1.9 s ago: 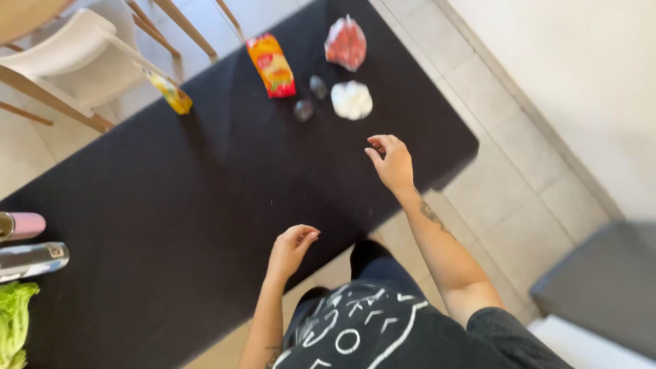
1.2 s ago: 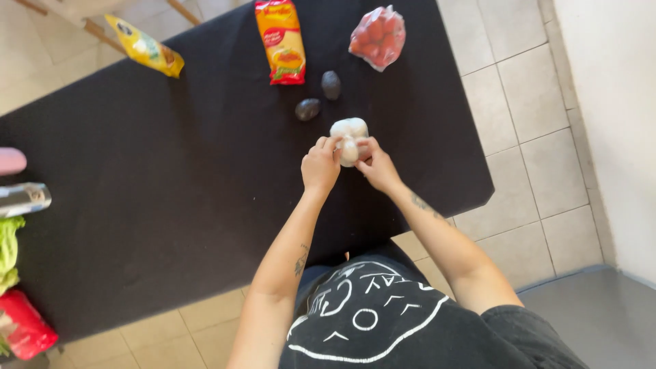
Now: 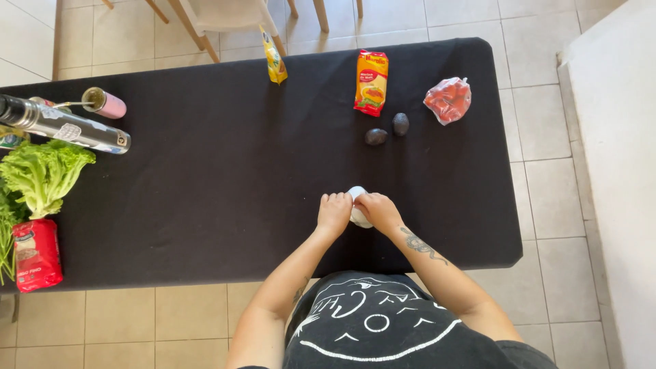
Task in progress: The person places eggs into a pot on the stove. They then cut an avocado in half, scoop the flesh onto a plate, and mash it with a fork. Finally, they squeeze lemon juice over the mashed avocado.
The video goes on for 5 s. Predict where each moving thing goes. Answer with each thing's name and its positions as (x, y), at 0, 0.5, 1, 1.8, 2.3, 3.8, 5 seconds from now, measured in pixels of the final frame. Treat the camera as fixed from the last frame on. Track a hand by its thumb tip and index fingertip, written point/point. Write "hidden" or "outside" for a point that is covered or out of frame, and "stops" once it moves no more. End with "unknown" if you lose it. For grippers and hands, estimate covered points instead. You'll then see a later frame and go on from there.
translucent plastic egg bag: (359, 207) (355, 208) (356, 206) (360, 207) (360, 210) (355, 219) (355, 222)
right hand: (356, 205)/(358, 203) (363, 208)/(360, 203) (368, 204)/(364, 199) (365, 202)/(367, 199) (371, 199)/(369, 196) (358, 217)/(363, 215) (351, 215)/(358, 192)

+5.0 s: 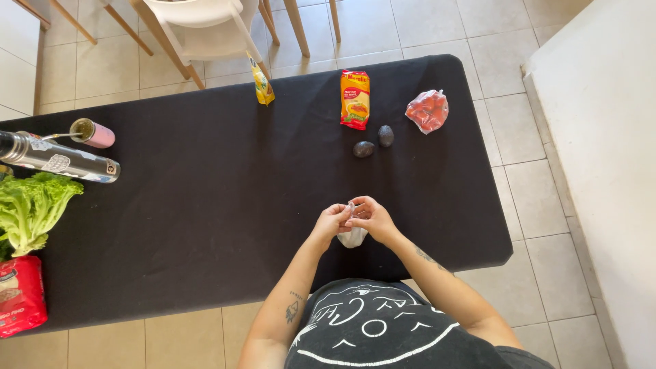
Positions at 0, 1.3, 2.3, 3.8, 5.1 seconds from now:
translucent plastic egg bag: (352, 230) (356, 218) (275, 280) outside outside
left hand: (352, 206)/(352, 211) (341, 203)/(337, 210) (251, 269)/(265, 284) outside outside
right hand: (347, 224)/(351, 201) (377, 213)/(377, 212) (269, 282)/(279, 274) outside outside

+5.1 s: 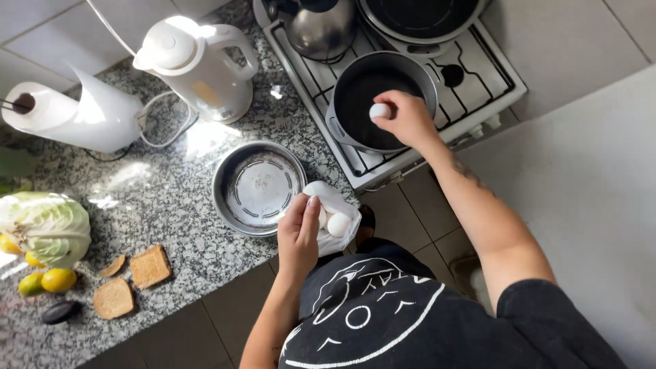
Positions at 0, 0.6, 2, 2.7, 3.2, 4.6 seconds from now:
translucent plastic egg bag: (331, 217) (319, 175) (312, 148) (312, 167) (314, 167) (294, 144)
white egg: (379, 112) hidden (351, 105) stops
white egg: hidden hidden hidden (383, 92) (374, 96) (370, 95)
left hand: (314, 198)/(321, 219) (302, 155)/(310, 175) (308, 144)/(313, 159) (287, 139)/(296, 158) (291, 139)/(299, 159) (300, 147)/(298, 165)
right hand: (375, 122)/(377, 100) (362, 115)/(353, 104) (306, 186)/(315, 192) (385, 104)/(387, 84) (377, 109)/(379, 86) (291, 166)/(293, 170)

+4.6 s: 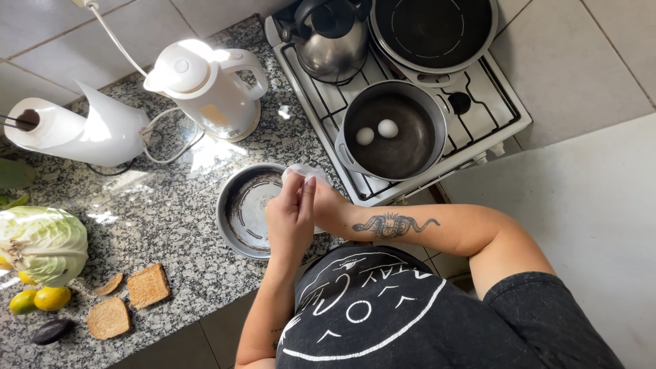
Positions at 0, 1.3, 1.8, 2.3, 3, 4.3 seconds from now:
translucent plastic egg bag: (305, 176) (297, 199) (307, 189) (307, 184) (314, 191) (331, 190)
white egg: hidden hidden hidden (314, 179) (375, 156) (366, 148)
left hand: (311, 180)/(309, 197) (263, 190)/(287, 183) (276, 184)/(295, 181) (274, 181)/(293, 173) (271, 187)/(291, 176) (302, 184)/(314, 174)
right hand: (300, 195)/(302, 198) (298, 195)/(302, 214) (321, 199)/(338, 196) (326, 195)/(335, 186) (385, 163)/(379, 147) (341, 183)/(341, 186)

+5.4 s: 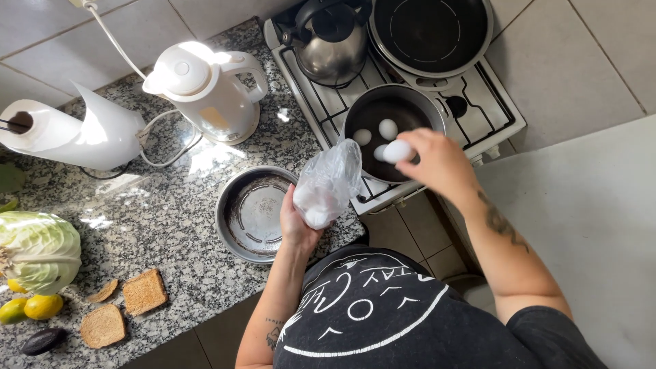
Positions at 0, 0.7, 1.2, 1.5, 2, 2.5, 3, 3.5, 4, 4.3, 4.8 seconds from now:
translucent plastic egg bag: (328, 184) (333, 182) (347, 179) (343, 184) (326, 169) (327, 170) (351, 173) (319, 167) (303, 163) (306, 167) (369, 160)
white egg: hidden hidden hidden (330, 190) (385, 118) (376, 120) (375, 112) (375, 112) (375, 112) (375, 112) hidden
white egg: hidden hidden hidden (324, 209) (308, 195) (305, 194) (328, 175) (357, 175) (411, 143) (409, 140) hidden
left hand: (290, 178)/(315, 181) (292, 183)/(316, 183) (322, 187)/(330, 178) (314, 186)/(322, 180) (296, 194)/(301, 177) (295, 205)/(298, 176) (328, 197)/(325, 169) (299, 180)/(294, 168) (283, 185)/(280, 173) (288, 187)/(288, 177) (360, 217)/(353, 199)
right hand: (401, 164)/(398, 141) (404, 148)/(403, 136) (339, 178)/(342, 178) (328, 192)/(333, 177) (383, 129)/(384, 107) (375, 116)/(378, 103) (340, 179)/(339, 168) (358, 193)/(352, 162) (413, 156)/(413, 136) (413, 150)/(412, 126) (357, 180)/(363, 163)

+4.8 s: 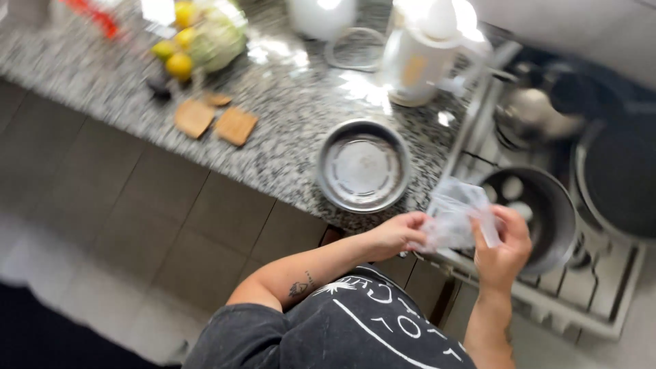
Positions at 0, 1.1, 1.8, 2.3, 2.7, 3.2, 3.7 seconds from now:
translucent plastic egg bag: (457, 215) (318, 301) (346, 360) outside outside stops
left hand: (429, 242)/(437, 226) (309, 314)/(335, 291) (363, 346)/(373, 343) outside outside outside outside
right hand: (468, 216)/(489, 210) (311, 325)/(318, 306) outside outside outside outside outside

